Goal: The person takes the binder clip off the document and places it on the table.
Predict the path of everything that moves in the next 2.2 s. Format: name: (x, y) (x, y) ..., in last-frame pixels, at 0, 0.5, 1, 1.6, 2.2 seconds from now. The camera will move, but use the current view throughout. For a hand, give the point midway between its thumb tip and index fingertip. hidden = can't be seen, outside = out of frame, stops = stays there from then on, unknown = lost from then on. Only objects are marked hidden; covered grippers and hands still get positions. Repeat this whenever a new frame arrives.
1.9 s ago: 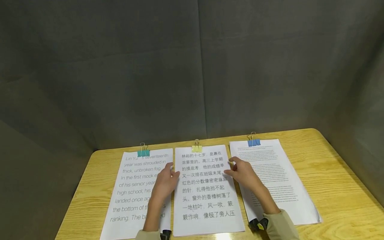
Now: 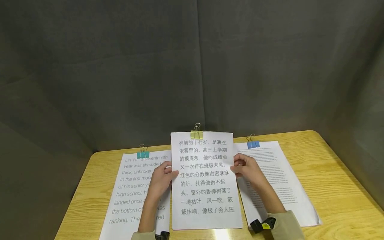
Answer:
yellow binder clip: (197, 134) (198, 133) (197, 131) (204, 132) (210, 134)
left hand: (180, 165) (183, 164) (181, 162) (187, 161) (190, 162)
right hand: (229, 163) (231, 161) (228, 162) (244, 148) (224, 121)

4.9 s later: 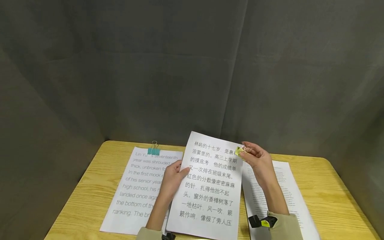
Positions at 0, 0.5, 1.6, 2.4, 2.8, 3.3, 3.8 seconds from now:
document with Chinese text: (210, 185) (207, 182) (213, 192) stops
yellow binder clip: (240, 151) (238, 160) (236, 174) (237, 177) (244, 177) (244, 180) (246, 181)
left hand: (191, 162) (186, 161) (191, 167) (190, 167) (192, 172) (191, 169) (191, 165)
right hand: (238, 145) (236, 156) (234, 171) (236, 173) (243, 174) (243, 178) (249, 172)

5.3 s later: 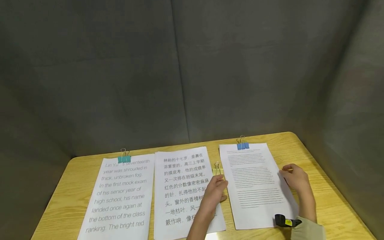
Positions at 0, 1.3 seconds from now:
document with dense small print: (256, 183) (257, 165)
blue binder clip: (242, 145) (243, 117)
right hand: (278, 167) (279, 152)

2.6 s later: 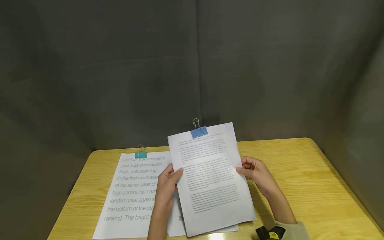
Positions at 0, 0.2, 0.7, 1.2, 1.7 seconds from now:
right hand: (234, 166) (234, 167) (237, 164) (239, 126) (205, 118)

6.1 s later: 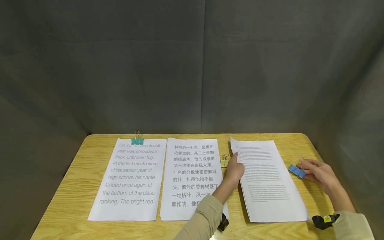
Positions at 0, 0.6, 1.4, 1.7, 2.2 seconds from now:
left hand: (238, 157) (257, 173) (256, 196) (247, 189) (188, 159)
right hand: (295, 158) (295, 157) (297, 156) (300, 153) (281, 136)

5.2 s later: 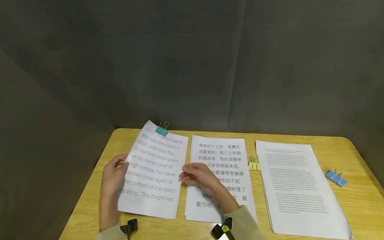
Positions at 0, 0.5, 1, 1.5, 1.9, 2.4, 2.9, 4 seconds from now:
document with large English text: (154, 169) (153, 169) (151, 181) (160, 165) (175, 161) (182, 160) (188, 165) (192, 159)
teal binder clip: (161, 131) (164, 125) (161, 142) (164, 119) (171, 115) (174, 113) (188, 129) (185, 111)
left hand: (133, 157) (131, 154) (133, 154) (135, 155) (149, 156) (156, 155) (162, 152) (173, 146)
right hand: (184, 166) (192, 155) (178, 169) (189, 158) (202, 150) (209, 149) (215, 146) (221, 148)

